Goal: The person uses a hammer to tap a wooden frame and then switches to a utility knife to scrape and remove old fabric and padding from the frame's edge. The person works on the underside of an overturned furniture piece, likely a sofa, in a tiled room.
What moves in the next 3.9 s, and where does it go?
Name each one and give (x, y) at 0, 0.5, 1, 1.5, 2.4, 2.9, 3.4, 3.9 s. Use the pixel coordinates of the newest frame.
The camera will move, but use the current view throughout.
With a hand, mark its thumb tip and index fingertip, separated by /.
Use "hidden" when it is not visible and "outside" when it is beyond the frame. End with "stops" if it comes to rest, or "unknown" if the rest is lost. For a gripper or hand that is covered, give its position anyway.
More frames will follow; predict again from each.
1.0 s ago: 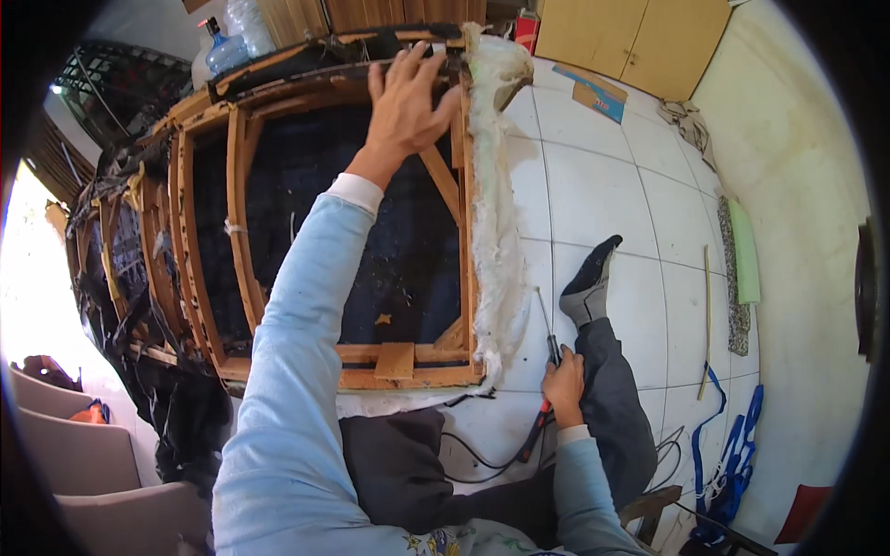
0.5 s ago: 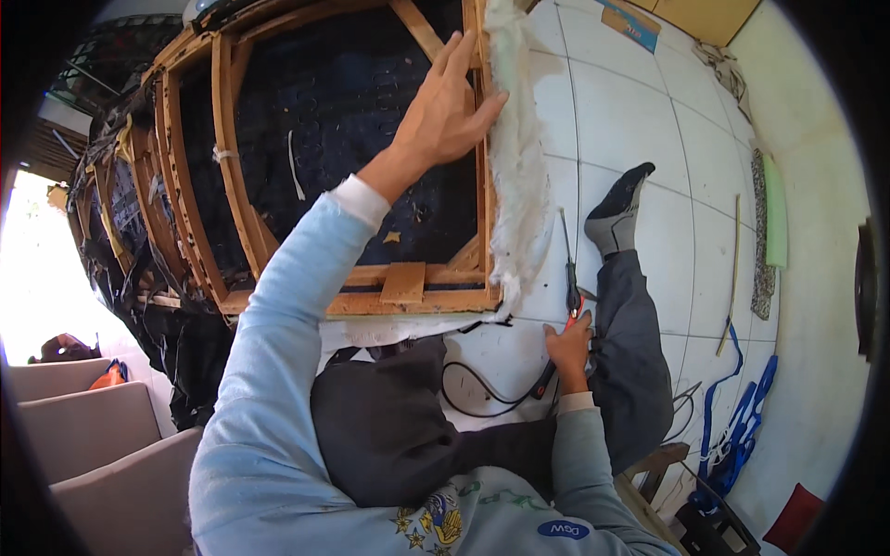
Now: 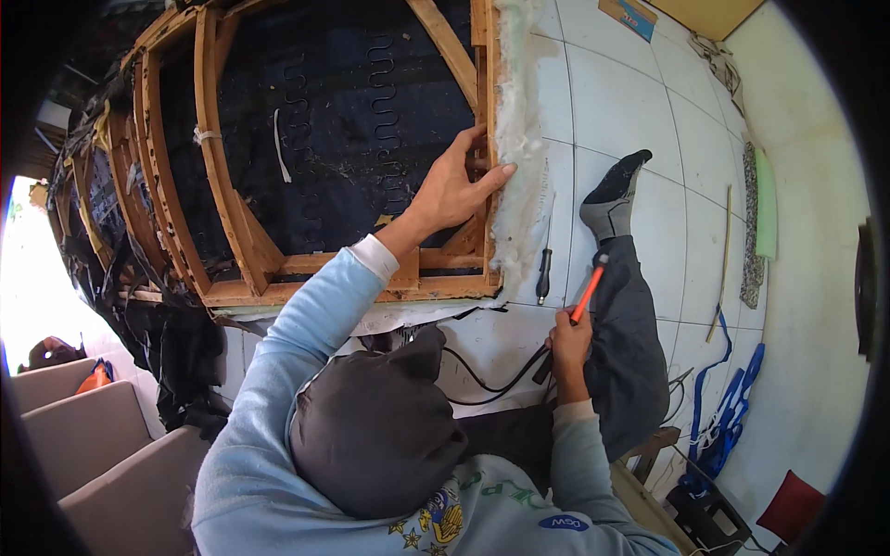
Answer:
hammer with orange and black handle: (584, 302) (595, 275) (573, 296) (573, 296) (573, 296) hidden hidden hidden
long screwdriver with black handle: (547, 253) (547, 253) (547, 253) (547, 253) (554, 253) (546, 220) (541, 216) (530, 215)
thin black fabric strip: (477, 310) (477, 310) (474, 307) (502, 317) stops
left hand: (513, 172)/(482, 130) (523, 198)/(492, 143) (516, 197)/(483, 106) (480, 223)/(453, 157) (504, 169)/(484, 141) (508, 153)/(486, 128) (503, 162)/(484, 128) (502, 166)/(494, 133)
right hand: (556, 311)/(561, 310) (585, 286)/(598, 279) (446, 344)/(447, 322) (559, 316)/(576, 299) (546, 275)/(559, 268) (553, 246)/(557, 236) (543, 238)/(548, 230) (532, 238)/(534, 232)

